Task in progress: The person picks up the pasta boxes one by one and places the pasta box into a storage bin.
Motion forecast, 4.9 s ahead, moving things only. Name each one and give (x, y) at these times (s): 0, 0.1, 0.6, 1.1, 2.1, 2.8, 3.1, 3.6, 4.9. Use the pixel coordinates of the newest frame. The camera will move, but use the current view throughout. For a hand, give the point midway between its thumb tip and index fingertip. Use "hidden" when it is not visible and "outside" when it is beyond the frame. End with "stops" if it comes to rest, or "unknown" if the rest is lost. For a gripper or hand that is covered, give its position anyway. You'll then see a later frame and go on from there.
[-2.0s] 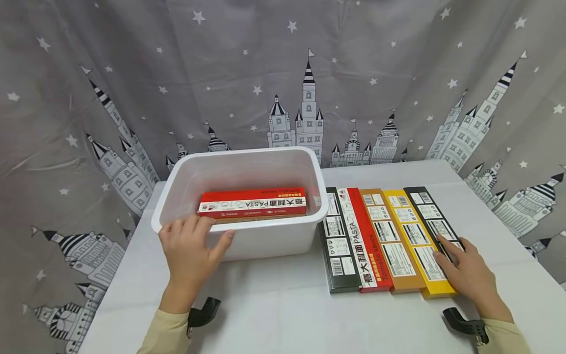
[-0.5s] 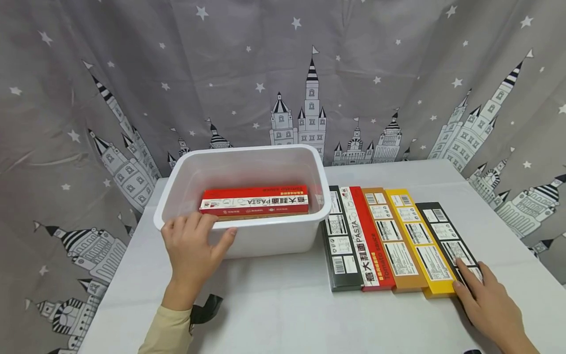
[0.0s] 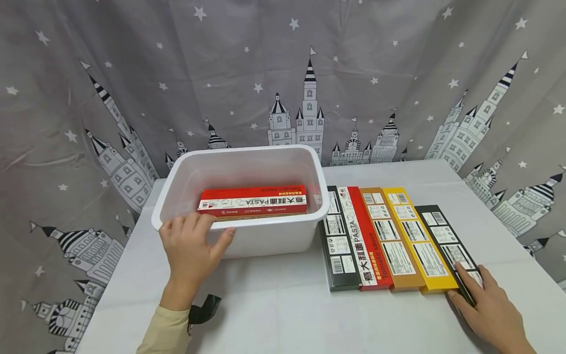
black pasta box: (455, 254) (454, 253) (454, 252) (454, 250) (444, 207) (377, 152) (341, 153) (290, 164) (248, 182)
right hand: (442, 275) (442, 276) (444, 278) (448, 278) (448, 228) (388, 169) (353, 166) (306, 174) (252, 187)

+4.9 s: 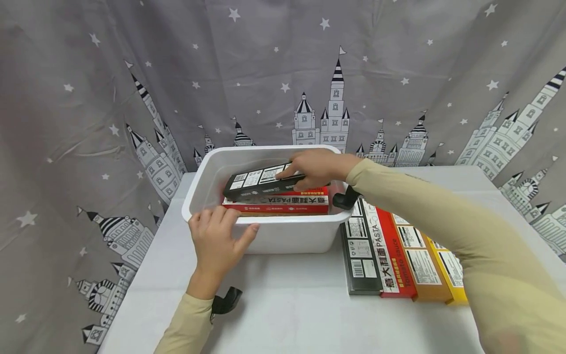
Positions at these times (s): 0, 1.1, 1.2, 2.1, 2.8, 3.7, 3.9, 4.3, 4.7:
right hand: (276, 185) (281, 186) (281, 186) (289, 182) (303, 168) (397, 195) (411, 209) (425, 232) (425, 244)

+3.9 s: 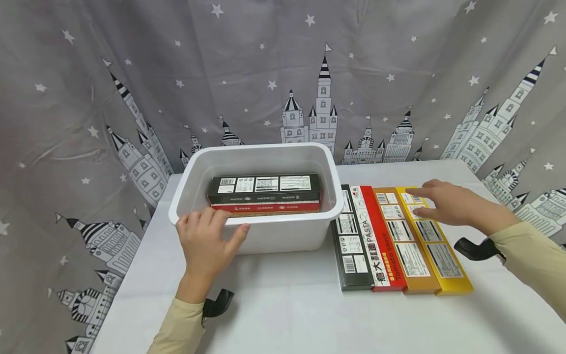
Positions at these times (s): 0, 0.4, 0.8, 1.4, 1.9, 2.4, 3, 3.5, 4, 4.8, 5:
yellow pasta box: (429, 232) (429, 232) (429, 232) (427, 232) (429, 232) (429, 232) (435, 236) (440, 235) (441, 235) (443, 210) (436, 193)
right hand: (399, 205) (412, 226) (413, 238) (413, 241) (412, 240) (413, 241) (422, 246) (429, 250) (429, 249) (440, 226) (434, 211)

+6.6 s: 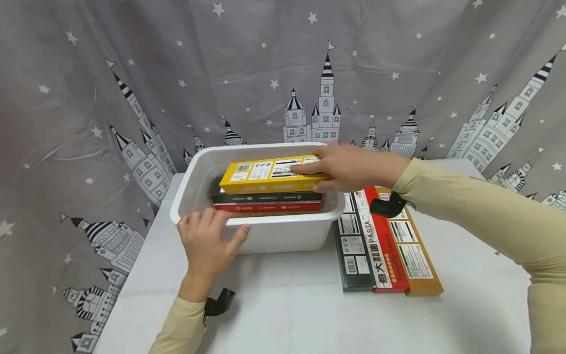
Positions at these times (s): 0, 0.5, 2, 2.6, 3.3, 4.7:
yellow pasta box: (279, 174) (260, 193) (260, 207) (261, 211) (263, 215) (268, 215)
right hand: (292, 181) (265, 197) (259, 210) (259, 215) (261, 210) (358, 196)

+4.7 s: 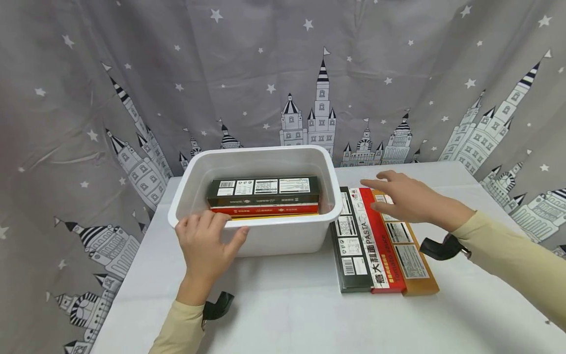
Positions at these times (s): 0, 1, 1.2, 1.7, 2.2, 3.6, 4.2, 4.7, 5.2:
orange-brown pasta box: (398, 234) (398, 234) (401, 236) (401, 234) (404, 232) (414, 228) (417, 205) (389, 158) (312, 156)
right hand: (355, 196) (381, 240) (383, 239) (384, 240) (387, 240) (404, 244) (408, 218) (388, 175) (320, 167)

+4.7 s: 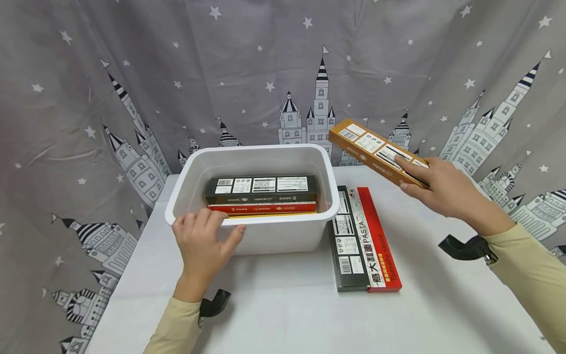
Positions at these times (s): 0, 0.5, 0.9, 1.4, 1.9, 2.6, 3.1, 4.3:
orange-brown pasta box: (384, 156) (308, 155) (269, 179) (258, 196) (259, 202) (261, 210) stops
right hand: (386, 174) (317, 166) (278, 186) (254, 205) (246, 211) (255, 214) (254, 212) (301, 180)

